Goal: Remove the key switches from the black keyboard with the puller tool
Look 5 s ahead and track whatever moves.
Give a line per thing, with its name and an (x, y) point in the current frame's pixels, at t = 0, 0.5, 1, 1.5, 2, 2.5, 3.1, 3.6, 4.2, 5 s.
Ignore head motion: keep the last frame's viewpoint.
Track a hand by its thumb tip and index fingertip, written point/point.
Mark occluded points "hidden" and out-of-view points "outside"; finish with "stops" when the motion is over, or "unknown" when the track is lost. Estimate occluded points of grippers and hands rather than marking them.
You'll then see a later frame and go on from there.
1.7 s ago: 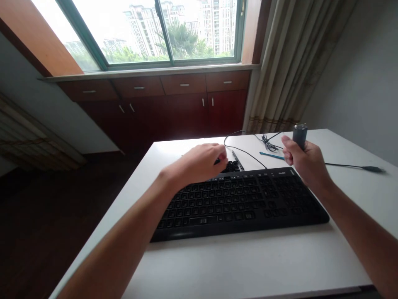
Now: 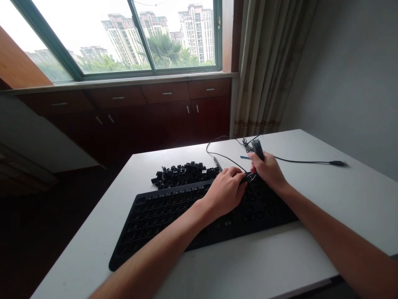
dark gray puller tool: (258, 155) (248, 164) (246, 165) (250, 160) (244, 150) (256, 157) (264, 149) (259, 152) (262, 158) (271, 149)
right hand: (249, 153)/(253, 162) (245, 166)/(248, 166) (245, 168)/(248, 168) (241, 163)/(252, 173) (232, 150)/(243, 165) (243, 152)/(247, 169) (252, 148)/(259, 162) (246, 154)/(255, 164) (242, 164)/(250, 174) (260, 149)/(265, 160)

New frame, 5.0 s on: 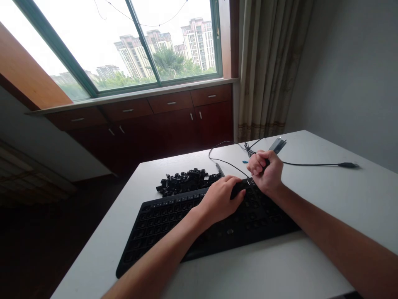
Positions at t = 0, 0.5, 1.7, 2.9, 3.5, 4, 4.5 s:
dark gray puller tool: (271, 154) (261, 157) (259, 156) (266, 160) (266, 161) (251, 164) (255, 158)
left hand: (245, 191)/(244, 183) (243, 191)/(237, 187) (213, 172)/(215, 173) (240, 188)/(245, 186) (243, 190)/(246, 185) (244, 191)/(248, 184) (246, 192)/(246, 182)
right hand: (260, 155)/(266, 166) (249, 159)/(257, 169) (248, 148)/(252, 161) (262, 143)/(263, 164) (255, 148)/(259, 167) (241, 162)/(250, 173) (241, 156)/(248, 171)

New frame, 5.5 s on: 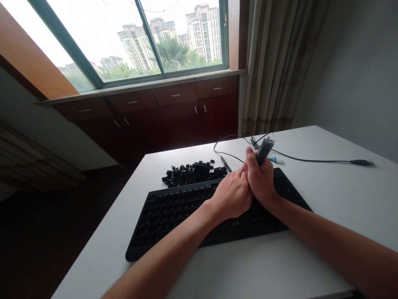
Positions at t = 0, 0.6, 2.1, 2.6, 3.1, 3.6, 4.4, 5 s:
dark gray puller tool: (262, 154) (264, 154) (268, 152) (261, 152) (256, 151) (247, 159) stops
left hand: (251, 186)/(251, 177) (252, 185)/(252, 179) (219, 162)/(220, 164) (240, 182)/(243, 179) (237, 181)/(241, 181) (237, 181)/(241, 181) (241, 182)/(243, 180) (244, 185)/(244, 177)
right hand: (249, 150)/(250, 168) (251, 148)/(252, 168) (253, 146)/(258, 164) (251, 145)/(251, 164) (245, 150)/(246, 165) (240, 161)/(243, 167) (238, 161)/(245, 169) (239, 159)/(249, 168)

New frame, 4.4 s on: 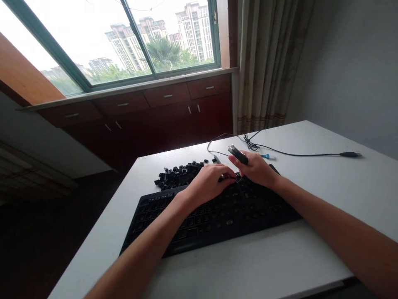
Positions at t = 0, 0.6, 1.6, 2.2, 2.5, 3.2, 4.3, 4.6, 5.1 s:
dark gray puller tool: (239, 156) (241, 155) (242, 153) (237, 156) (239, 154) (240, 151) (213, 152) (204, 163) (205, 170)
left hand: (234, 181)/(236, 178) (237, 183)/(237, 175) (236, 181)/(241, 180) (233, 177)/(236, 176) (233, 176)/(235, 176) (232, 185)/(236, 173) (195, 198)/(201, 187) (194, 194)/(201, 184) (194, 192)/(200, 181)
right hand: (230, 160)/(238, 167) (232, 157)/(242, 166) (233, 156)/(244, 165) (231, 158)/(240, 168) (232, 157)/(241, 166) (228, 153)/(233, 160) (211, 147)/(212, 147) (196, 157)/(204, 161) (197, 174)/(201, 170)

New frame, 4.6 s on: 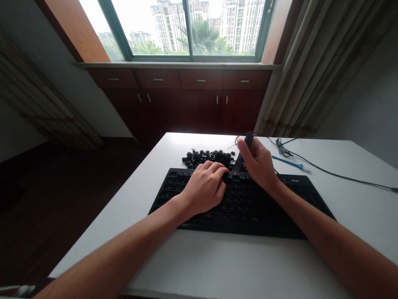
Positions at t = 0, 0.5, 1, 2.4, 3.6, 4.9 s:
dark gray puller tool: (244, 152) (242, 160) (249, 158) (247, 164) (247, 164) (258, 158)
left hand: (223, 180)/(230, 172) (225, 177)/(230, 169) (226, 178)/(230, 169) (225, 179)/(229, 170) (232, 182)/(237, 166) (246, 177)/(245, 158)
right hand: (239, 144)/(242, 150) (234, 161)/(237, 159) (250, 143)/(251, 149) (230, 165)/(237, 168) (236, 161)/(237, 170) (248, 151)/(246, 160)

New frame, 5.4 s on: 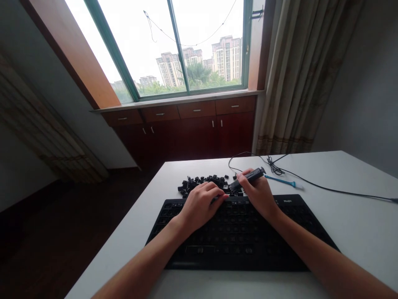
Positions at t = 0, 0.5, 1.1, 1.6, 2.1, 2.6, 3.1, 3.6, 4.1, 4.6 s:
dark gray puller tool: (248, 179) (241, 182) (233, 187) (230, 190) (236, 185) (253, 174) (252, 173) (241, 180) (234, 185) (243, 177)
left hand: (225, 197)/(225, 197) (223, 196)/(230, 191) (222, 199)/(229, 194) (222, 200)/(232, 194) (228, 210)/(236, 195) (241, 212)/(239, 195) (242, 220)/(250, 216) (229, 200)/(232, 191) (225, 201)/(230, 197) (227, 200)/(233, 194)
right hand: (237, 174)/(239, 181) (230, 184)/(233, 189) (223, 197)/(225, 196) (221, 199)/(226, 198) (226, 187)/(230, 190) (248, 165)/(244, 180) (246, 167)/(245, 172) (236, 183)/(235, 185) (230, 191)/(230, 193) (238, 175)/(238, 183)

